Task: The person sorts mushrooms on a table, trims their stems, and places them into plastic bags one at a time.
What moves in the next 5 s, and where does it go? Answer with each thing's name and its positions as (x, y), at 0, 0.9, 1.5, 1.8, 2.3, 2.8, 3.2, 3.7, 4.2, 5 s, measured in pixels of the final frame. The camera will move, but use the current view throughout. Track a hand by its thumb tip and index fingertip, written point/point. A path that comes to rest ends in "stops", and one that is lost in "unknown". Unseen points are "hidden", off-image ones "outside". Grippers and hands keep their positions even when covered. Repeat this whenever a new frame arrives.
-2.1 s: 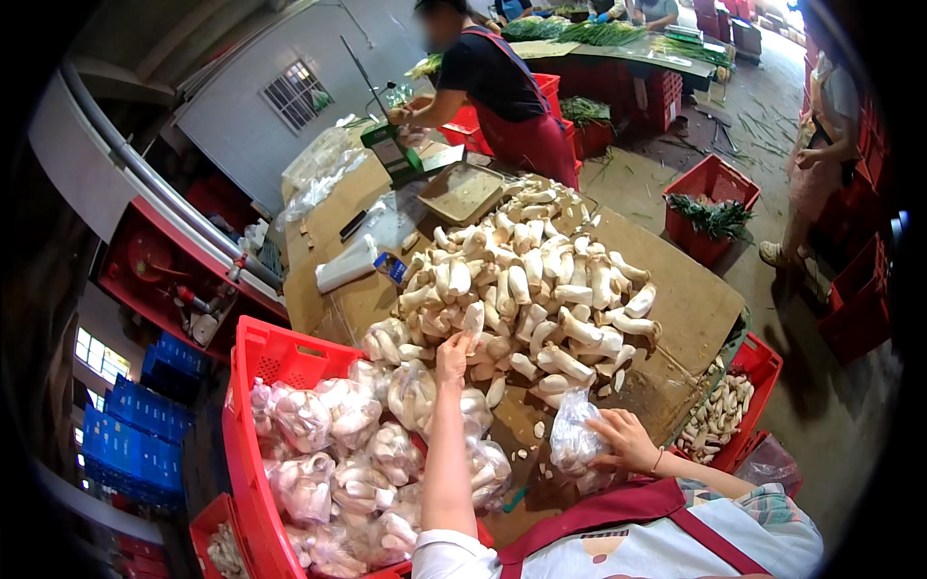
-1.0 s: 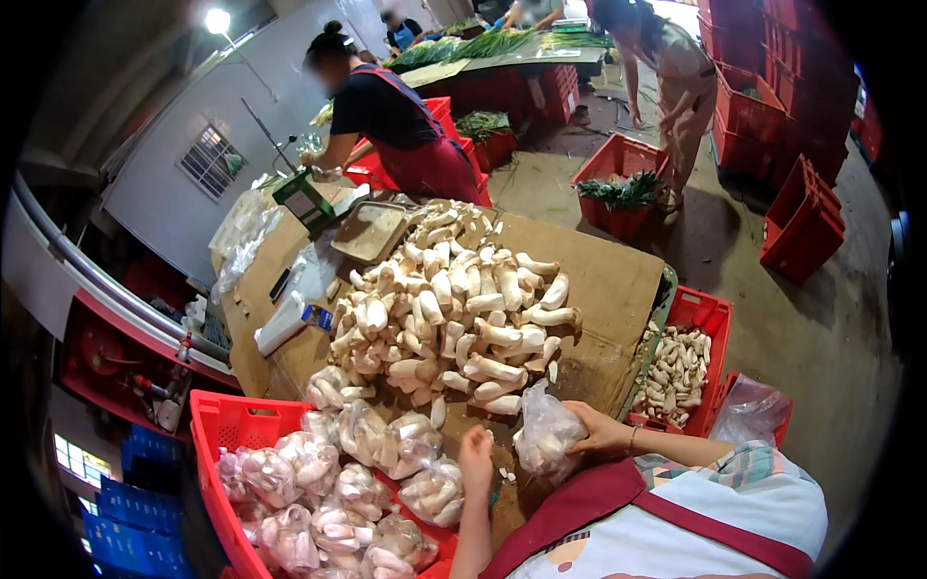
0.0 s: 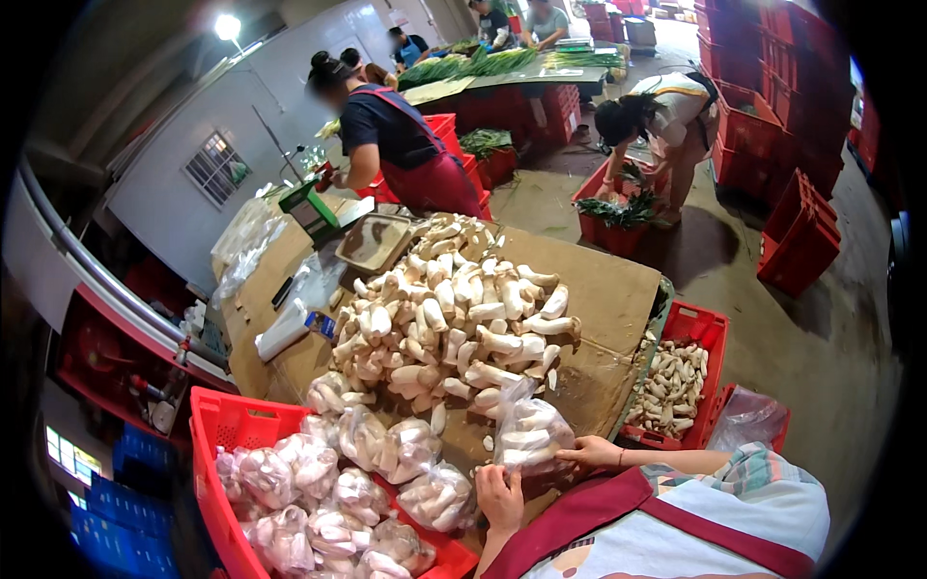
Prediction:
clear plastic bag: (530, 431) (502, 449) (469, 397) (462, 409) (420, 403) (261, 359) (276, 326) (298, 312) (503, 359) (743, 472)
left hand: (518, 470)/(503, 469) (456, 452)/(458, 474) (423, 434)/(425, 457) (470, 433)/(442, 418) (376, 403)/(374, 400) (246, 400)/(249, 408) (290, 366)/(278, 351) (295, 363)/(283, 350) (493, 387)/(491, 363) (519, 425)/(512, 414)
right hand: (557, 458)/(571, 458) (524, 416)/(527, 429) (503, 373)/(506, 390) (497, 369)/(496, 379) (548, 452)/(550, 402) (554, 449)/(556, 409) (558, 452)/(558, 413) (555, 455)/(559, 416) (565, 414)/(581, 349) (767, 464)/(775, 479)

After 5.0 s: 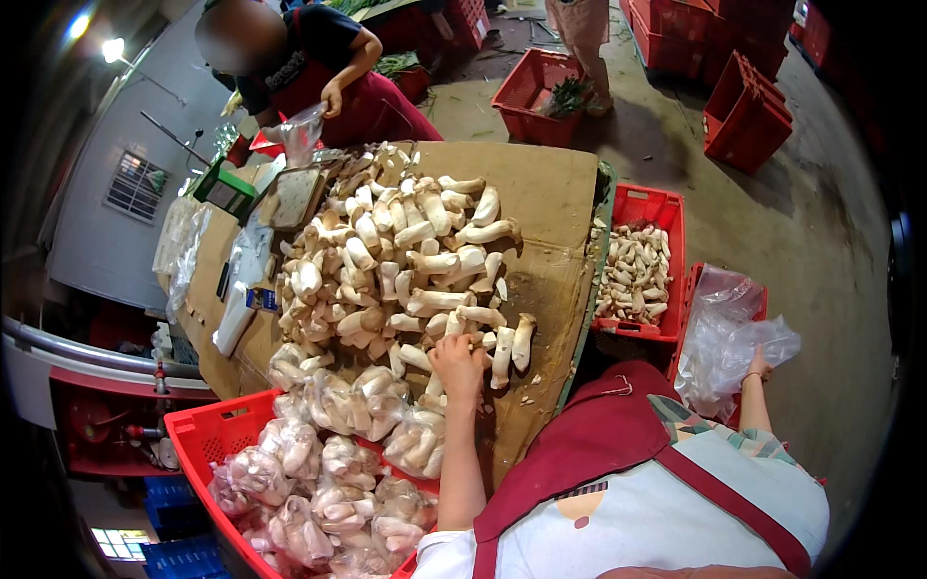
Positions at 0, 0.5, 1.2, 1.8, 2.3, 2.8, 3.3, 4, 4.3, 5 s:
clear plastic bag: (731, 355) (673, 325) stops
small brown-capped mushroom: (523, 342) (523, 333) (522, 347) (633, 213) hidden hidden hidden hidden hidden hidden
small white mushroom: hidden hidden hidden (463, 368) (452, 363) (558, 313) hidden hidden hidden hidden
white king oyster mushroom: hidden hidden hidden hidden hidden hidden (439, 358) (440, 364) (510, 362) (431, 347)
left hand: (480, 347)/(469, 337) (536, 352)/(527, 350) (513, 372)/(494, 364) (504, 374)/(484, 368) (469, 366)/(455, 372) (467, 368)/(458, 363) (448, 370)/(432, 364) (425, 367)/(443, 350) (488, 353)/(506, 344) (439, 349)/(423, 353)
right hand: (754, 344)/(766, 359) (547, 372)/(539, 353) (544, 340)/(525, 326) (623, 236)/(638, 220) (555, 303)/(554, 275) (559, 283)/(548, 290) (608, 256)/(602, 255) (527, 318)/(521, 318) (508, 346)/(501, 350) (489, 324)/(483, 305)

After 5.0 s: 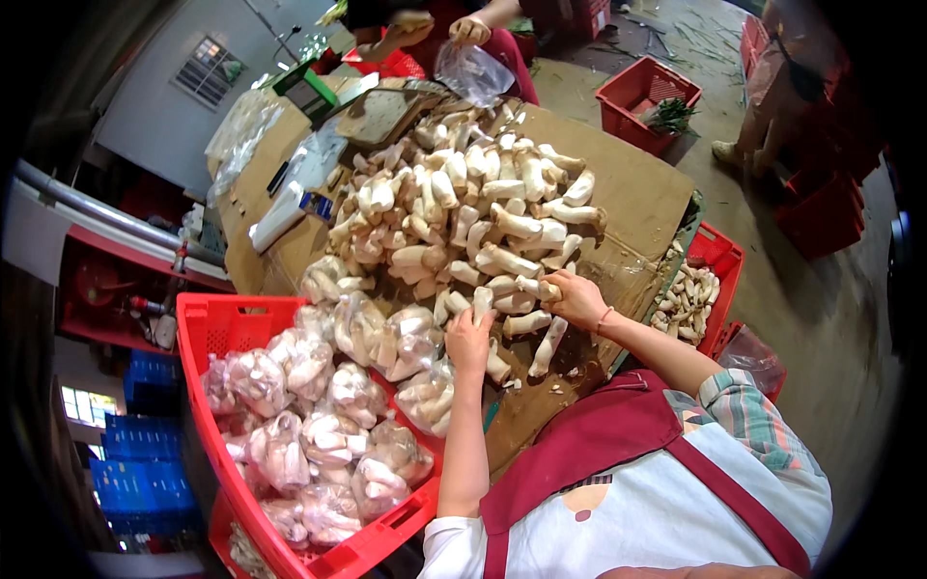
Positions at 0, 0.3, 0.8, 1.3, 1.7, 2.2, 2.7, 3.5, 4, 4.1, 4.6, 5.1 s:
small teal-handled knife: (491, 413) (491, 413) (502, 413) (501, 341) (512, 365) (511, 413) stops
straight king oyster mushroom: (539, 288) (537, 282) (556, 293) (533, 327) (548, 340) (600, 292) (584, 293) (593, 283) stops
thick king oyster mushroom: (497, 365) (497, 365) (497, 365) (497, 365) (497, 365) (497, 365) (497, 365) (507, 335) (535, 345) (536, 332) (566, 283) (572, 296)
left hand: (490, 310)/(471, 309) (474, 372)/(469, 381) (506, 418)/(496, 420) (502, 358)/(492, 351) (514, 372)/(511, 369) (509, 409)/(499, 405) (476, 367)/(466, 367) (495, 343)/(513, 339) (510, 336)/(535, 345) (496, 334)/(526, 337) (485, 339)/(512, 338) (548, 359)/(532, 344)
right hand: (547, 303)/(547, 282) (542, 296)/(552, 286) (557, 293)/(554, 297) (535, 348)/(534, 345) (545, 365)/(548, 359) (581, 282)/(580, 273) (587, 290)/(597, 259) (591, 294)/(592, 260) (556, 352)/(539, 323) (555, 347)/(544, 320) (587, 279)/(557, 293) (555, 311)/(557, 309)

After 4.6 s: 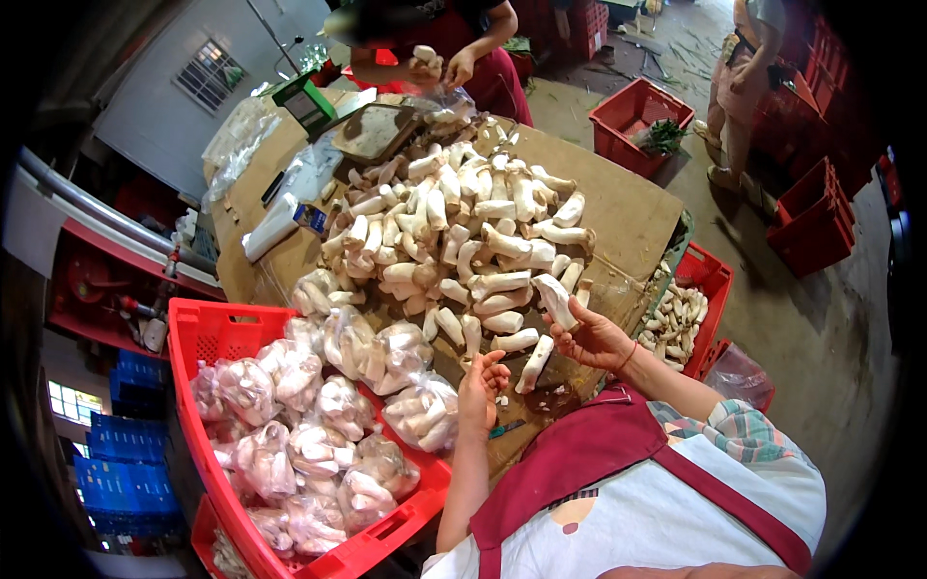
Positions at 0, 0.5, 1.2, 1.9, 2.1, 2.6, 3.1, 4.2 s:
small teal-handled knife: (505, 428) (505, 428) (505, 428) (505, 428) (505, 428) (499, 431) (515, 362) (492, 366)
thick king oyster mushroom: (555, 301) (561, 314) (560, 316) (567, 297) (567, 300) (554, 311) (542, 338) (539, 351)
left hand: (473, 356)/(500, 355) (535, 376)/(520, 361) (538, 381)/(525, 360) (541, 379)/(522, 358) (532, 384)/(513, 367) (496, 439)/(487, 432) (517, 367)/(509, 361) (495, 370)/(492, 363)
right hand: (575, 297)/(545, 312) (543, 329)/(545, 326) (562, 308)/(546, 324) (575, 301)/(555, 303) (579, 301)/(558, 302) (568, 312)/(548, 317) (556, 333)/(540, 340) (555, 342)/(544, 357)

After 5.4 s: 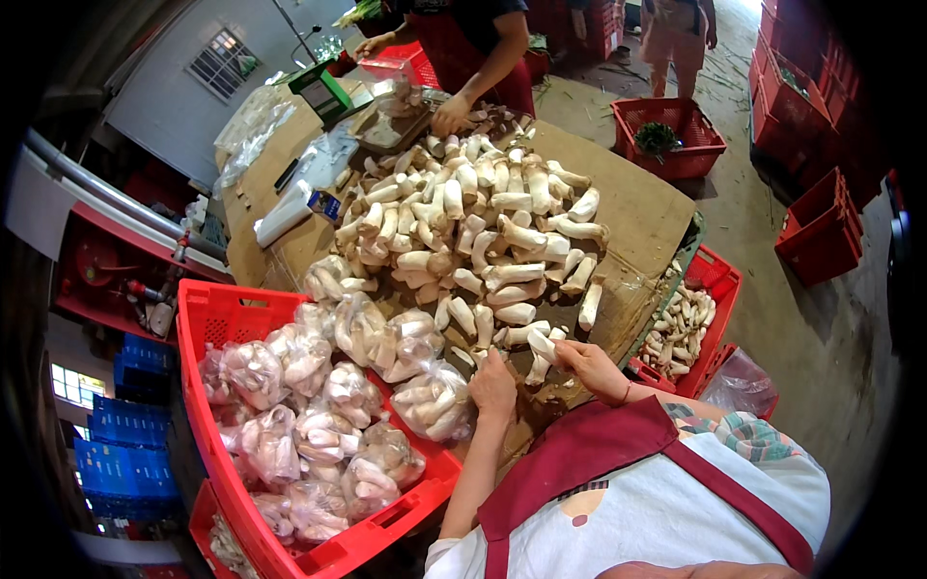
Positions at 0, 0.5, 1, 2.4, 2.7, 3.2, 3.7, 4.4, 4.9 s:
small teal-handled knife: (503, 352) (502, 352) (511, 394) hidden hidden (505, 424) stops
long slender mushroom: (539, 368) (539, 368) (539, 368) (539, 368) (539, 368) (539, 368) (526, 348) (515, 315) hidden
straight king oyster mushroom: (591, 304) (591, 304) (591, 304) (592, 291) (596, 292) (585, 343) (569, 344) (557, 315) (450, 185)
thick king oyster mushroom: (545, 346) (548, 343) (559, 327) (577, 307) (589, 305) (569, 351) (552, 351) (537, 321) (432, 192)
stubby king oyster mushroom: (521, 334) (521, 334) (521, 334) (530, 333) (530, 332) (493, 326) (519, 328) (508, 330) (412, 205)
left hand: (502, 360)/(500, 360) (503, 364)/(501, 361) (509, 396)/(505, 394) (515, 355)/(504, 334) (523, 345)/(514, 331) (494, 341)/(482, 339) (518, 347)/(501, 330) (510, 346)/(499, 330) (416, 214)/(413, 207)
right hand: (558, 346)/(546, 349) (562, 344)/(549, 351) (577, 321)/(561, 336) (580, 323)/(590, 301) (585, 324)/(596, 300) (570, 368)/(564, 347) (554, 375)/(546, 346) (541, 350)/(526, 321) (438, 205)/(438, 190)

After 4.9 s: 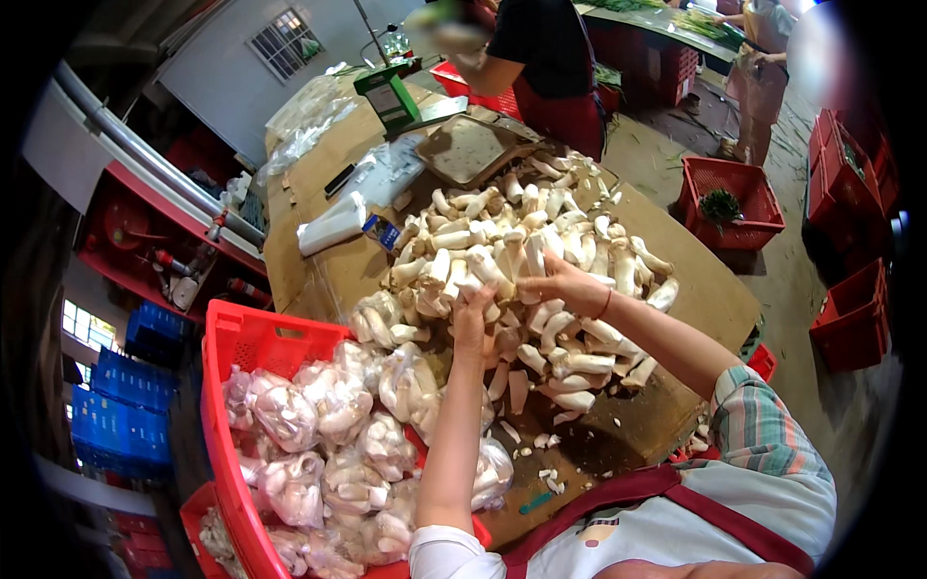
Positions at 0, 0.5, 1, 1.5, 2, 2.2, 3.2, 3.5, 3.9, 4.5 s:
small teal-handled knife: (537, 502) (537, 502) (537, 502) (537, 502) (537, 502) (537, 502) (542, 493) (531, 472) (539, 450) (619, 445)
tied clear bag of mushrooms: (462, 411) (462, 411) (462, 411) (464, 404) (460, 408) (482, 401) (623, 439) (624, 438) (619, 431) (617, 419)
left hand: (492, 284)/(488, 273) (471, 224)/(460, 221) (418, 411)/(404, 402) (457, 397)/(427, 377) (467, 416)/(440, 388) (487, 412)/(446, 388) (537, 496)/(530, 487) (529, 482)/(522, 474) (530, 452)/(529, 451) (610, 451)/(605, 445)
right hand: (521, 284)/(519, 259) (494, 223)/(497, 191) (512, 221)/(512, 197) (571, 462)/(558, 456) (588, 463)/(582, 451) (588, 468)/(588, 438) (617, 455)/(632, 436) (637, 464)/(643, 452) (634, 441)/(634, 443) (627, 427)/(623, 419)

